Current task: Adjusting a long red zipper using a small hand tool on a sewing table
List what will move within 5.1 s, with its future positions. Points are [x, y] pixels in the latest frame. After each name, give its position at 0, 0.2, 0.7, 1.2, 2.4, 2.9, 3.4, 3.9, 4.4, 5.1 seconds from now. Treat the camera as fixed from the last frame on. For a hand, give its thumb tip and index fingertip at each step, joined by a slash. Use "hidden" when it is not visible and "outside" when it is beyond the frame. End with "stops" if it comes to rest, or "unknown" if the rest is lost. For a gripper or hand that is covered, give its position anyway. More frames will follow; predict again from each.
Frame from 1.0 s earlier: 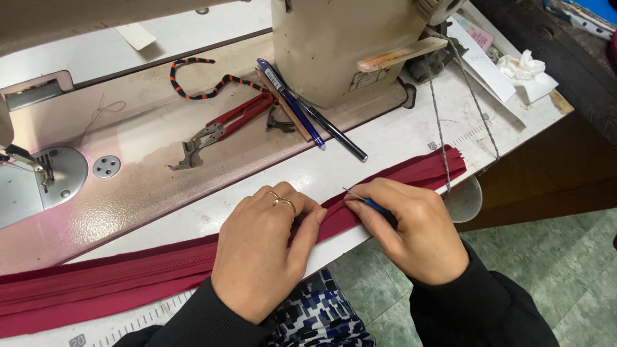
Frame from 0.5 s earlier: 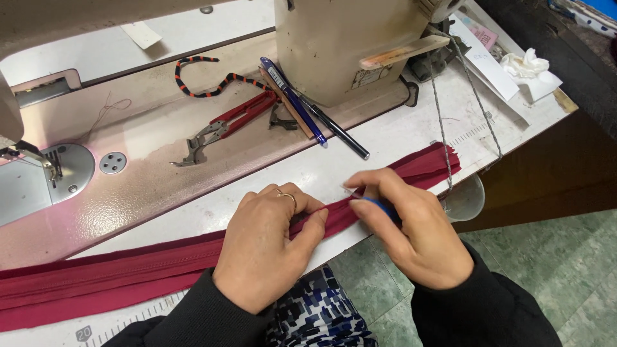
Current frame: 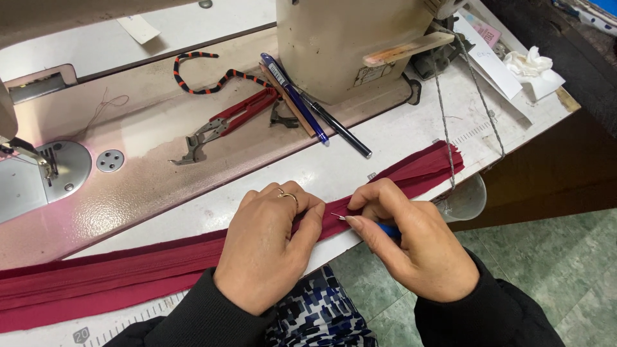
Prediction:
blue-handled seam ripper: [380, 227] [378, 226] [390, 206] [379, 217] [421, 195] [386, 226] [375, 223] [378, 200] [356, 202] [370, 191]
left hand: [321, 207]/[325, 220] [322, 207]/[325, 219] [319, 208]/[322, 222] [318, 208]/[319, 220] [316, 243]/[333, 226] [319, 250]/[325, 210] [318, 248]/[321, 216] [317, 245]/[319, 219] [316, 242]/[318, 221] [309, 238]/[309, 231]
right hand: [353, 223]/[355, 207] [351, 222]/[355, 209] [355, 211]/[351, 186] [351, 213]/[347, 203] [404, 193]/[391, 189] [362, 220]/[362, 217] [349, 218]/[357, 223] [350, 205]/[350, 183] [336, 205]/[341, 202] [383, 193]/[375, 190]

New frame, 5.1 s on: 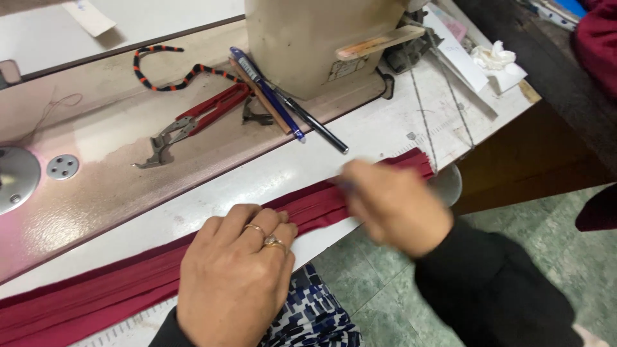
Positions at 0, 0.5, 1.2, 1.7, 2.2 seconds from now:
long red zipper with fabric strip: [175, 267] [191, 254] [193, 259] [196, 256] [198, 254]
blue-handled seam ripper: [348, 186] [392, 185] [366, 182] [376, 198] [369, 203]
left hand: [288, 238]/[287, 231] [306, 209]/[306, 217] [328, 205]/[312, 197] [312, 189]/[312, 197] [309, 189]/[315, 192]
right hand: [361, 187]/[352, 185] [374, 186]/[373, 183] [346, 185]/[347, 180] [353, 194]/[332, 179] [344, 201]/[329, 174]

